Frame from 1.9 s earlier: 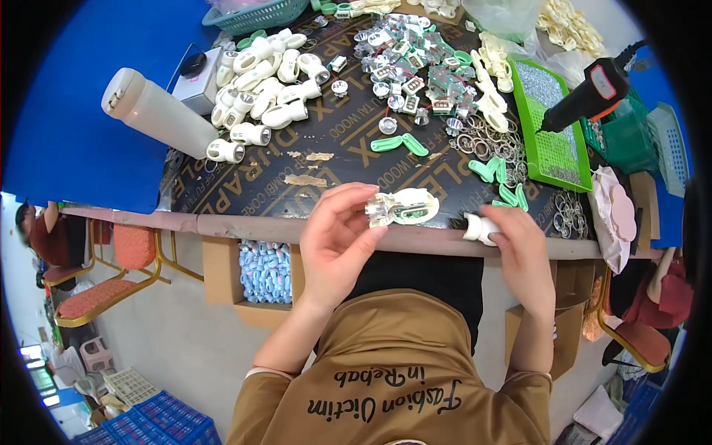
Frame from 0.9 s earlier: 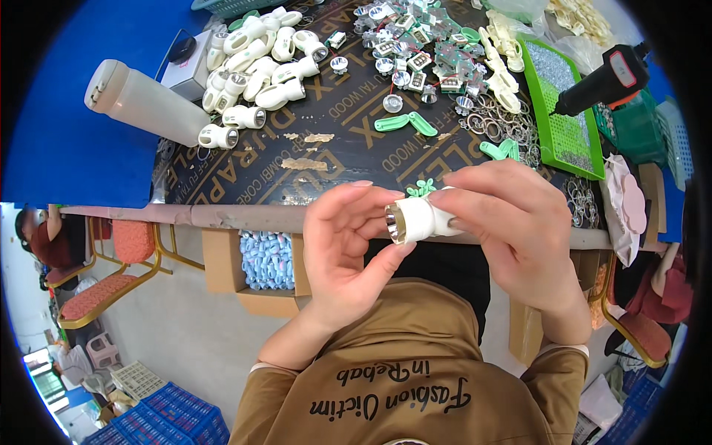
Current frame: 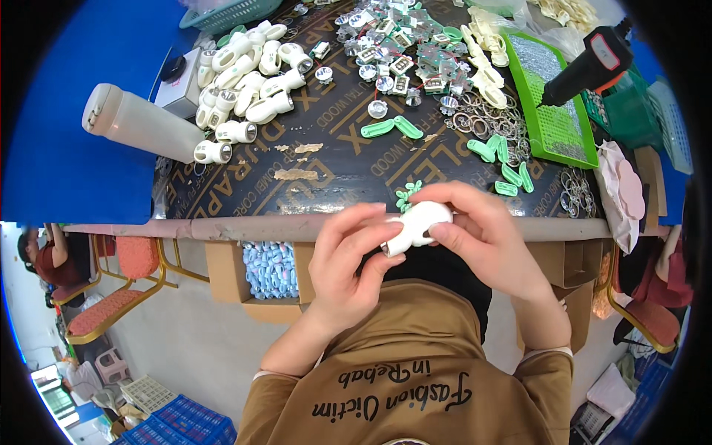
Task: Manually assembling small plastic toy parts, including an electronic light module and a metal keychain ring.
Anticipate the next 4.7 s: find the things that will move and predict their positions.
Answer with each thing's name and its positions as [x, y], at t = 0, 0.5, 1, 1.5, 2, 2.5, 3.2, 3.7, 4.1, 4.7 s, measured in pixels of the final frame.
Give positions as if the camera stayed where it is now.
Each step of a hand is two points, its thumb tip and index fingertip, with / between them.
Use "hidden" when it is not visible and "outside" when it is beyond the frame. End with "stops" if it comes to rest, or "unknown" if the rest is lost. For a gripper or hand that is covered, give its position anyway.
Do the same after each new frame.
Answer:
white flashlight shell with electronics: [416, 227] [384, 290] [349, 261] [352, 253] [361, 238] [405, 213] [409, 221] stops
white flashlight cover half: [416, 225] [384, 290] [349, 260] [352, 252] [361, 236] [405, 210] [409, 219] stops
metal keychain ring: hidden hidden hidden hidden [483, 131] [470, 182] [466, 196] [465, 200] stops
left hand: [399, 259]/[393, 230] [407, 297]/[409, 254] [347, 240]/[372, 229] [355, 230]/[377, 223] [389, 241]/[385, 209] [430, 206]/[420, 175] [429, 217]/[427, 183] [430, 215]/[425, 181] [432, 214]/[426, 183] [434, 220]/[424, 185]
right hand: [431, 230]/[419, 204] [415, 275]/[402, 261] [500, 159]/[498, 152] [488, 133]/[490, 131] [498, 125]/[499, 127] [492, 181]/[487, 155] [486, 193]/[480, 165] [485, 196]/[478, 168] [486, 199]/[477, 172] [489, 201]/[479, 173]

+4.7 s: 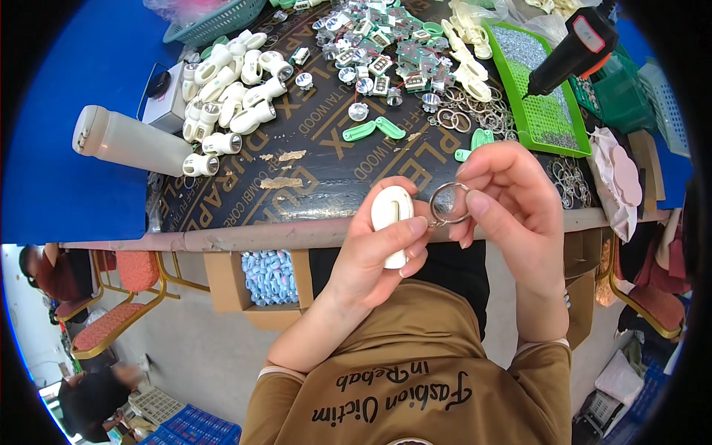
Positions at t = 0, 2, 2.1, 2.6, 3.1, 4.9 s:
white flashlight shell with electronics: [393, 224] [395, 254] [394, 250] [391, 252] [394, 256] [395, 261]
white flashlight cover half: [393, 221] [392, 258] [392, 253] [389, 255] [393, 260] [393, 259]
metal keychain ring: [451, 204] [424, 247] [424, 243] [423, 245] [462, 255] [420, 241]
left hand: [419, 221]/[408, 186] [409, 275]/[408, 212] [413, 267]/[409, 216] [414, 274]/[410, 222] [430, 285]/[404, 215] [394, 254]/[414, 228]
right hand: [473, 199]/[461, 171] [439, 264]/[450, 261] [442, 251]/[447, 252] [433, 256]/[443, 254] [435, 257]/[445, 254] [429, 256]/[434, 246]

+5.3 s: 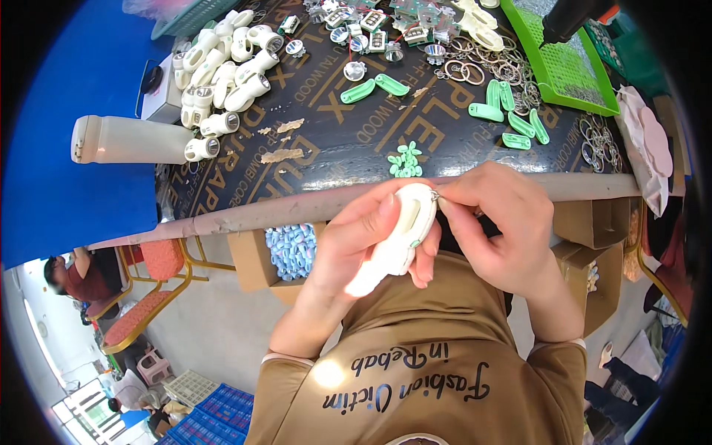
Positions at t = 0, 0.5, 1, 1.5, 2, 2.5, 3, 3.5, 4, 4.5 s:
white flashlight shell with electronics: [406, 228] [408, 225] [411, 234] [410, 231] [421, 234] [422, 237] [431, 204] [440, 210] [438, 215] [427, 229]
white flashlight cover half: [403, 226] [406, 222] [409, 232] [408, 230] [421, 235] [423, 240] [431, 204] [440, 210] [438, 215] [427, 229]
left hand: [382, 191]/[439, 189] [383, 179]/[435, 182] [388, 192]/[437, 181] [393, 198]/[431, 184] [449, 263]/[415, 185] [417, 254]/[411, 214] [450, 234]/[441, 180] [435, 236]/[429, 184] [435, 234]/[438, 183] [430, 252]/[436, 208]
right hand: [448, 204]/[449, 197] [434, 246]/[421, 167] [429, 253]/[410, 177] [441, 260]/[416, 162] [437, 246]/[420, 210] [431, 253]/[429, 209] [452, 219]/[441, 184] [455, 220]/[446, 185] [452, 225]/[461, 173] [442, 242]/[452, 187]

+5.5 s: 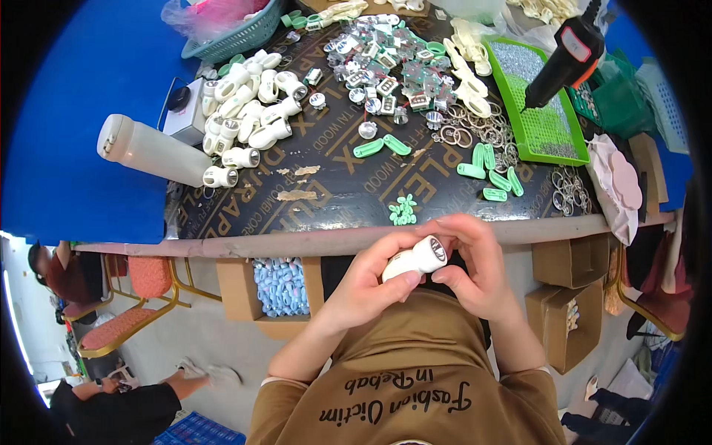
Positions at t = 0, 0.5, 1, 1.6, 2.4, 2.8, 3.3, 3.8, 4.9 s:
white flashlight shell with electronics: [415, 259] [258, 128] hidden hidden hidden hidden hidden hidden hidden
white flashlight cover half: [415, 259] [258, 128] hidden hidden hidden hidden hidden hidden hidden
left hand: [416, 272]/[425, 241] [261, 142]/[250, 120] [250, 89]/[224, 71] [250, 88]/[236, 75] [250, 93]/[240, 84] [252, 94]/[243, 85] stops
right hand: [429, 273]/[439, 223] [467, 127]/[461, 96] [420, 17]/[419, 16] [400, 20]/[396, 20] [380, 30]/[396, 25] outside [418, 24]/[418, 22] [398, 93]/[393, 52] [393, 51]/[387, 49]

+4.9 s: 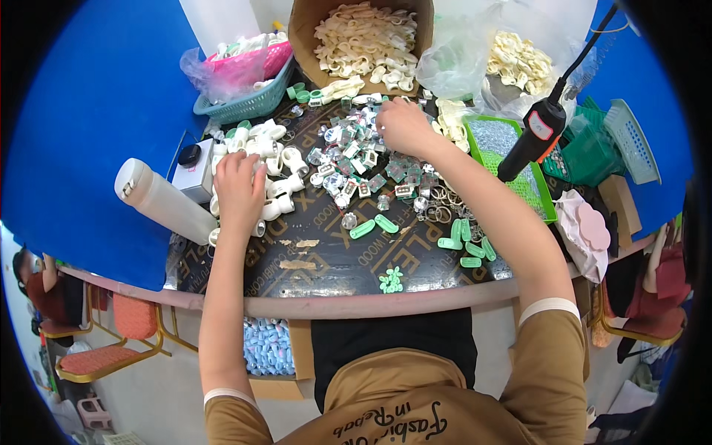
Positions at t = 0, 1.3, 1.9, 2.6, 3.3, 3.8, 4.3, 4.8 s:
light module with wired reflector: hidden [394, 88] [427, 199] [432, 212] [470, 235] [441, 287] [419, 290] [413, 286]
second light module with reflector: hidden hidden [412, 226] [409, 251] hidden hidden hidden hidden
right hand: [387, 131]/[381, 128] [395, 84]/[396, 82] [440, 159]/[442, 163] [449, 199]/[436, 188] [466, 230]/[464, 211] [510, 235]/[477, 234] [428, 296]/[435, 255] [418, 295]/[434, 257]

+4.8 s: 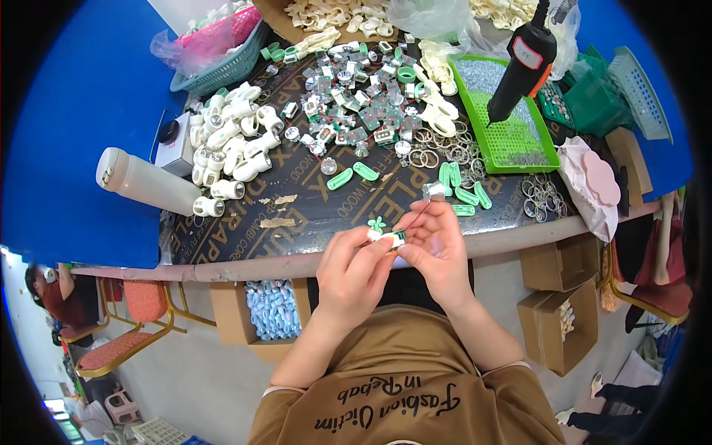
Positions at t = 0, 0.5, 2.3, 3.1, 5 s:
light module with wired reflector: [390, 238] [389, 237] [287, 219] [282, 219] [380, 265]
empty white flashlight shell half: [439, 120] [439, 120] [426, 161] [338, 296] [369, 272]
left hand: [390, 252]/[388, 239] [389, 252]/[388, 239] [283, 225]/[273, 214] [320, 293]/[357, 252] [388, 295]/[360, 253]
right hand: [400, 248]/[416, 205] [397, 245]/[413, 204] [446, 172]/[430, 174] [377, 249]/[360, 236] [396, 273]/[396, 254]

